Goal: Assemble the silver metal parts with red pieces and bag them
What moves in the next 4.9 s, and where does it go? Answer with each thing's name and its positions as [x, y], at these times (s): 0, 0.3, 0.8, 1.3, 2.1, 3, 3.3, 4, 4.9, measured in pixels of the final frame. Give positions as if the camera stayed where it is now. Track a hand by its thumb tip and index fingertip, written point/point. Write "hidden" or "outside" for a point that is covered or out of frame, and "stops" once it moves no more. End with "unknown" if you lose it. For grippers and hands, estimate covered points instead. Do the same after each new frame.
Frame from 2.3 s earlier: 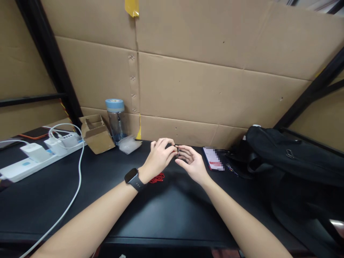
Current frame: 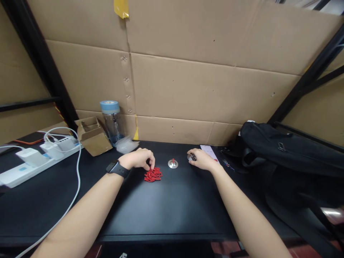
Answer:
silver metal disc: [191, 157] [191, 157] [191, 154] [175, 151] [172, 153] [175, 160] [174, 163] [180, 172] [180, 172]
small red plastic piece: hidden [150, 167] [164, 155] [171, 152] [171, 154] [175, 160] [176, 162] [180, 169] [180, 169]
left hand: [148, 170]/[152, 170] [147, 167]/[150, 166] [164, 156]/[162, 156] [171, 153]/[172, 152] [172, 154]/[172, 156] [175, 162]/[177, 161] [175, 165]/[177, 164] [153, 165]/[157, 167] [160, 159]/[160, 158]
right hand: [192, 161]/[188, 155] [193, 160]/[190, 155] [193, 159]/[189, 152] [175, 160]/[176, 147] [172, 161]/[176, 151] [178, 160]/[178, 161] [180, 160]/[180, 163] [185, 162]/[184, 164] [193, 160]/[189, 155]

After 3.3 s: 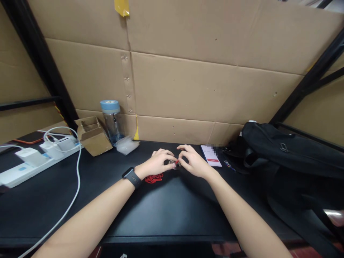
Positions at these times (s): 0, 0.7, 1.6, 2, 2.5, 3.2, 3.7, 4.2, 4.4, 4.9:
silver metal disc: [175, 163] [180, 173] stops
silver metal disc: hidden hidden [192, 158] [191, 152] [174, 154] [174, 151] [175, 152] [175, 152] [174, 153] [174, 156]
small red plastic piece: [177, 163] [181, 170] stops
small red plastic piece: hidden hidden [163, 159] [166, 153] [173, 155] hidden hidden hidden [173, 153] [174, 156]
left hand: [176, 166]/[178, 165] [153, 165]/[157, 167] [161, 159]/[161, 159] [166, 154]/[166, 155] [173, 155]/[173, 157] [173, 154]/[174, 155] [173, 153]/[175, 153] [174, 153]/[174, 155] stops
right hand: [180, 160]/[180, 164] [186, 162]/[185, 164] [194, 160]/[189, 156] [191, 158]/[187, 151] [174, 162]/[174, 149] [173, 161]/[175, 148] [174, 159]/[176, 149] [173, 161]/[179, 152] [173, 161]/[178, 155] [177, 157]/[176, 158]

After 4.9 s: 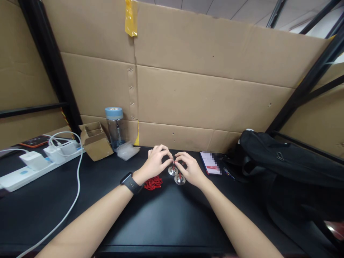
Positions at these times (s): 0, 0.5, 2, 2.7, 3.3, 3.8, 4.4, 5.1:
silver metal disc: [174, 162] [172, 170] [165, 167] stops
small red plastic piece: [174, 163] [175, 167] [165, 165] stops
left hand: [172, 159]/[172, 160] [174, 171]/[174, 170] [166, 164]/[165, 167] [163, 158]/[162, 156] [146, 157]/[140, 153] [152, 159]/[152, 152] [157, 164]/[162, 161] [156, 166]/[162, 163]
right hand: [177, 164]/[175, 164] [178, 166]/[176, 168] [177, 170]/[172, 171] [175, 172]/[171, 168] [176, 172]/[173, 166] [176, 171]/[173, 166] [176, 171]/[173, 166] [190, 161]/[184, 156]

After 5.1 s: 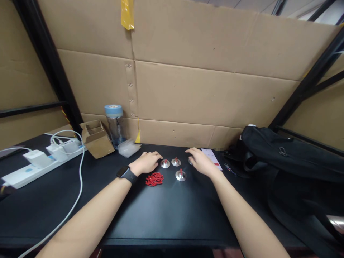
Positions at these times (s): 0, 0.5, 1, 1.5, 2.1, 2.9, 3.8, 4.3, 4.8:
silver metal disc: [165, 164] [165, 164] [165, 164] [166, 163] [176, 162] [174, 157] [193, 158] stops
small red plastic piece: [165, 162] [165, 162] [165, 162] hidden hidden hidden [163, 169] [161, 169] hidden
left hand: [157, 163]/[163, 159] [157, 164]/[163, 159] [158, 164]/[163, 160] [166, 161]/[168, 161] [174, 161]/[174, 162] [174, 159]/[175, 159] [157, 167]/[159, 169] [156, 168]/[157, 168] [156, 173]/[158, 174]
right hand: [190, 158]/[185, 153] [192, 161]/[189, 158] [193, 162]/[189, 159] [191, 160]/[187, 155] [172, 171]/[172, 157] [174, 166]/[173, 150] [193, 160]/[192, 156] [194, 163]/[191, 157] [194, 164]/[191, 158]

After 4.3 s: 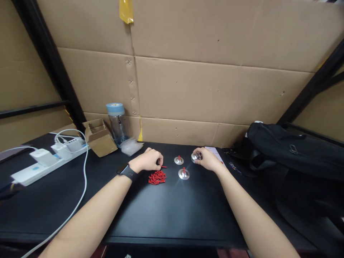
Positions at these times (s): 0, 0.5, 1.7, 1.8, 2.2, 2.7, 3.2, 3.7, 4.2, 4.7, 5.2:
silver metal disc: [196, 156] [196, 158] [195, 158] [196, 158] [195, 158] [195, 158] [193, 154] [182, 152] [178, 155] stops
small clear plastic bag: hidden hidden [143, 133] [153, 133] [162, 148] [165, 146] stops
left hand: [159, 167]/[160, 167] [159, 172]/[161, 173] [138, 135]/[138, 137] [146, 137]/[146, 138] [151, 150]/[155, 150] [162, 176]/[162, 175] [164, 168]/[162, 170] [172, 154]/[171, 155] [176, 154]/[175, 155] stops
right hand: [197, 162]/[194, 155] [197, 163]/[195, 156] [195, 161]/[194, 156] [196, 161]/[194, 156] [196, 161]/[194, 157] [197, 162]/[194, 157] [194, 159]/[191, 154] [182, 159]/[181, 149] [177, 162]/[178, 150] [177, 162]/[179, 151] [178, 157]/[178, 158]

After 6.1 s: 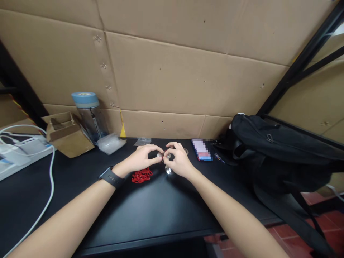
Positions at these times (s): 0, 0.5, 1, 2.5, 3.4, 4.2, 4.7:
silver metal disc: [161, 157] [157, 159] [154, 157] [160, 152] [162, 147] [162, 151] [164, 149]
small red plastic piece: [163, 156] [159, 156] hidden [156, 152] [162, 147] [161, 151] [160, 149]
left hand: [162, 158]/[164, 154] [159, 158]/[158, 158] [153, 154]/[152, 158] [154, 150]/[154, 153] [161, 145]/[161, 148] [160, 149]/[159, 151] [149, 149]/[148, 142]
right hand: [163, 159]/[165, 161] [165, 156]/[162, 154] [167, 154]/[166, 153] [167, 152]/[166, 153] [168, 148]/[166, 150] [164, 149]/[164, 144] [163, 152]/[165, 143]

